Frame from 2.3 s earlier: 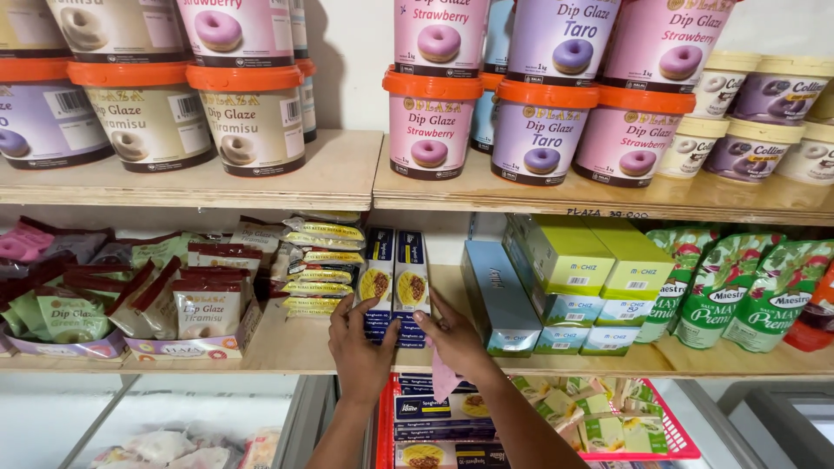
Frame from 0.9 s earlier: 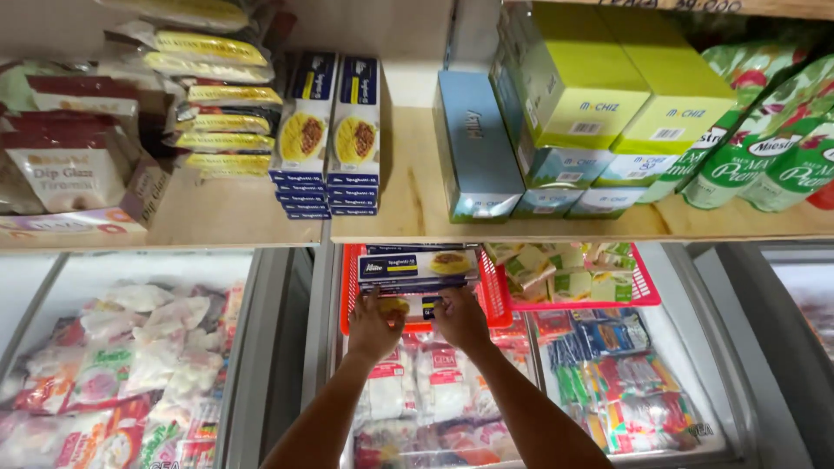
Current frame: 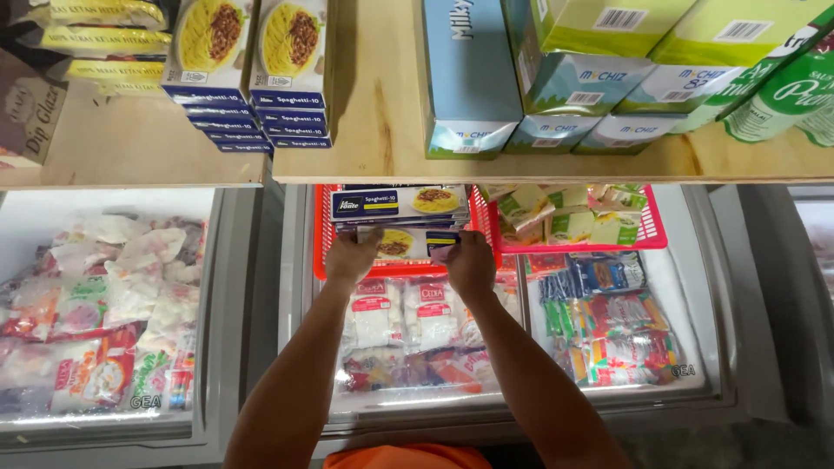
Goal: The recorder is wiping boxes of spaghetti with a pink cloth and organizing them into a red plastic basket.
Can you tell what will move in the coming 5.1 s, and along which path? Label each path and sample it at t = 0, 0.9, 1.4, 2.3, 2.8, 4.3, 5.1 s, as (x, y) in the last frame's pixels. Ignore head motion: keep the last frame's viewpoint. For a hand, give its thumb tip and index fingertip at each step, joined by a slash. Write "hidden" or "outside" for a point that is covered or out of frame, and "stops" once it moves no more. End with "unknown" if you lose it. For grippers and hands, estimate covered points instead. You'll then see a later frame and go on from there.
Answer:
pink cloth: hidden hidden hidden (369, 209) (298, 184) (249, 194) (233, 176)
blue spaghetti box: (407, 244) (400, 257) (399, 235) (339, 153) (244, 13) outside outside
left hand: (386, 245)/(352, 248) (391, 271)/(401, 238) (349, 236)/(360, 227) (294, 260)/(303, 215) (216, 199)/(226, 139) (82, 52)/outside (94, 27)/outside
right hand: (452, 247)/(459, 232) (431, 258)/(416, 246) (475, 254)/(492, 245) (339, 190)/(396, 109) (241, 170)/(276, 52) (173, 49)/outside (160, 26)/outside

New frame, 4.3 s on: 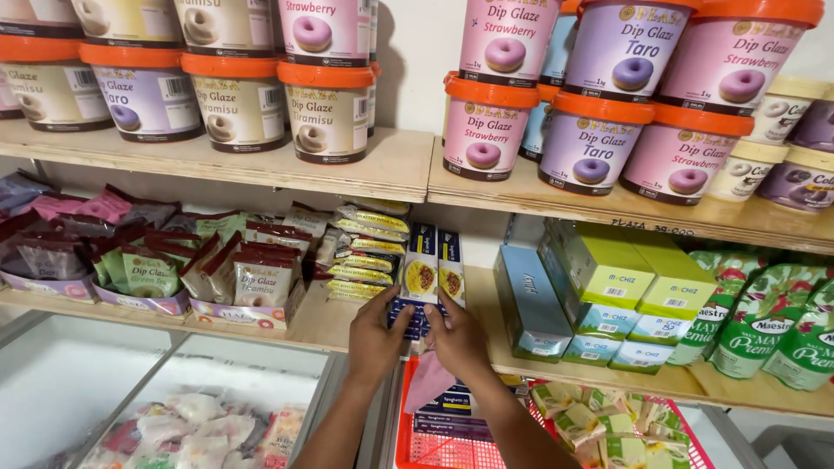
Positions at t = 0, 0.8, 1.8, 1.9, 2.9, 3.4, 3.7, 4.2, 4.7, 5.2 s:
pink cloth: (429, 380) (419, 371) (500, 431) (505, 432) outside (518, 455) outside outside outside hidden
blue spaghetti box: (450, 404) (450, 404) (450, 404) (450, 404) (502, 441) (505, 455) (504, 461) outside outside outside
left hand: (410, 308)/(395, 288) (406, 300)/(401, 278) (464, 429)/(464, 409) (466, 439)/(463, 415) outside/(438, 440) outside/(442, 461) outside/(441, 462) outside/(448, 466) outside outside
right hand: (426, 310)/(436, 290) (420, 301)/(429, 281) (491, 426)/(495, 413) (499, 435)/(503, 420) (552, 461)/(549, 458) (520, 462)/(524, 443) outside outside outside outside

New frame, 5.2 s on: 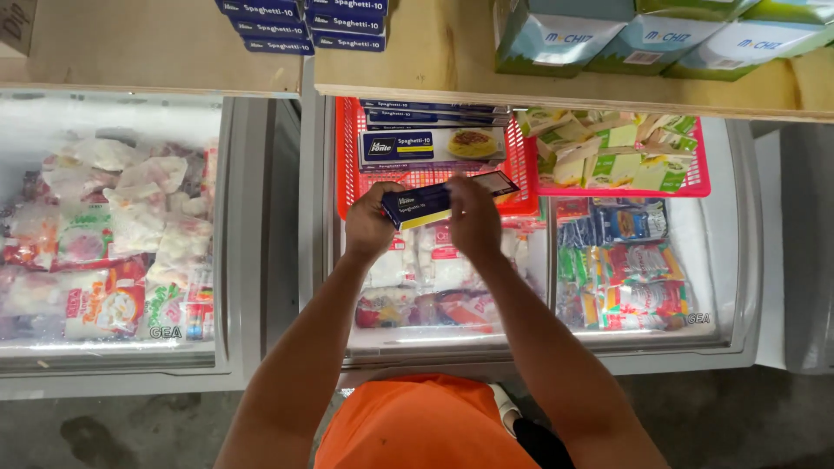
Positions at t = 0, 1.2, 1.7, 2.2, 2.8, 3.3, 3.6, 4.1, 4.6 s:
pink cloth: hidden (479, 174) (431, 193) (375, 214) (422, 182) (454, 183) (431, 164) (445, 176) (380, 180)
blue spaghetti box: (447, 199) (431, 190) (418, 202) (423, 181) (419, 190) (418, 190) (421, 196) (415, 180) (424, 187)
left hand: (404, 205)/(400, 189) (389, 181)/(387, 168) (376, 185)/(378, 185) (378, 202)/(372, 178) (364, 184)/(379, 215) (364, 183)/(375, 207) (357, 182)/(372, 184) (350, 186)/(369, 184) (373, 196)/(360, 187)
right hand: (455, 196)/(452, 182) (513, 181)/(517, 168) (469, 193)/(470, 177) (378, 229)/(371, 211) (413, 199)/(412, 186) (484, 164)/(487, 153) (425, 188)/(418, 177) (482, 158)/(481, 149) (375, 206)/(366, 186)

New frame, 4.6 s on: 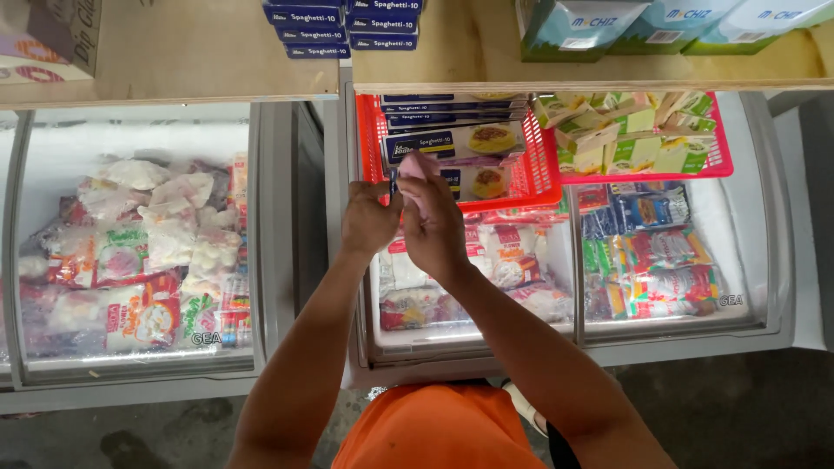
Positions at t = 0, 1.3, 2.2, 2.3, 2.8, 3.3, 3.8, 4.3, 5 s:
pink cloth: (416, 175) (521, 213) (501, 185) (492, 171) (437, 156) (411, 134) (430, 84) (425, 90) (416, 102)
blue spaghetti box: (451, 182) (431, 168) outside outside outside outside outside outside outside
left hand: (402, 194)/(388, 187) (334, 177)/(348, 179) outside outside outside outside outside outside outside
right hand: (412, 200)/(403, 181) (560, 151)/(532, 147) (573, 105)/(539, 141) (562, 95)/(527, 120) outside/(471, 5) outside outside outside outside

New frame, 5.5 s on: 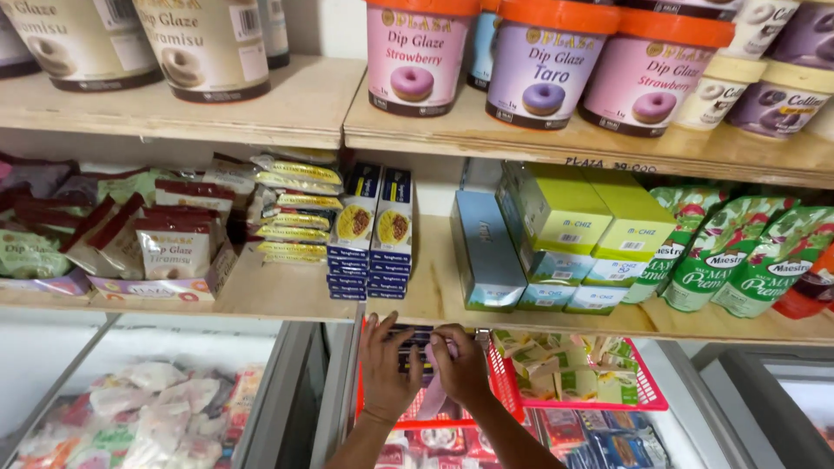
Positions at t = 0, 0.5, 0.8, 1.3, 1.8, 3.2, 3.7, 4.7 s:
pink cloth: (437, 380) (468, 430) (468, 428) (480, 455) (508, 389) (454, 409) (392, 435) (476, 408)
blue spaghetti box: (424, 365) (424, 365) (424, 365) (424, 365) (424, 365) (446, 418) (459, 417) (450, 421)
red plastic basket: (439, 375) (439, 375) (445, 384) (442, 400) (448, 422) stops
left hand: (412, 347)/(405, 327) (456, 432)/(447, 420) (459, 443)/(449, 429) (454, 452)/(442, 455) (410, 460)/(395, 432) (411, 455)/(384, 420) (418, 460)/(408, 440) (395, 429)/(413, 440)
right hand: (436, 339)/(436, 336) (468, 388)/(472, 376) (482, 414)/(483, 400) (495, 420)/(491, 413) (519, 389)/(531, 373) (471, 417)/(467, 402) (420, 461)/(408, 445) (475, 437)/(469, 418)

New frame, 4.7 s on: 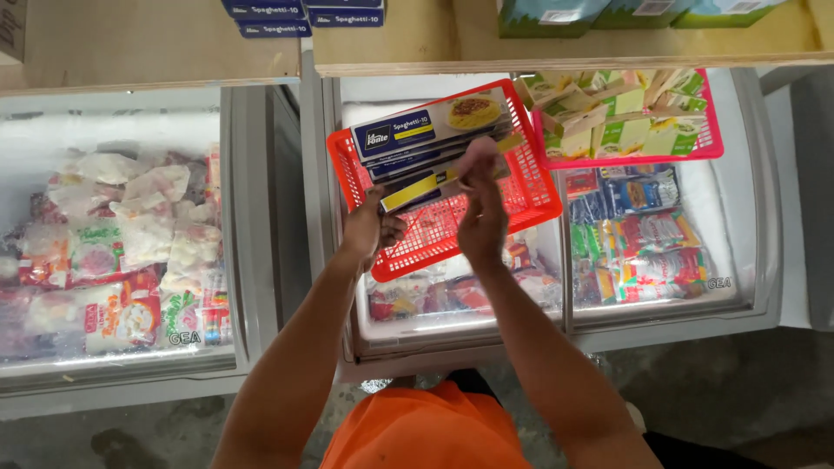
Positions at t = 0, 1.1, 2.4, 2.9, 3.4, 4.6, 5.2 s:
pink cloth: (480, 159) (510, 147) (498, 203) (487, 209) (483, 234) (387, 144) (259, 55)
blue spaghetti box: (446, 176) (450, 180) (447, 180) (430, 184) (496, 198) hidden hidden
left hand: (377, 183)/(399, 192) (395, 186)/(400, 207) (409, 208)/(411, 179) (373, 181)/(381, 165) (390, 127)/(403, 121) outside outside
right hand: (475, 192)/(470, 171) (503, 179)/(518, 165) (536, 167)/(539, 168) (506, 164)/(490, 167) (503, 193)/(485, 195) outside outside

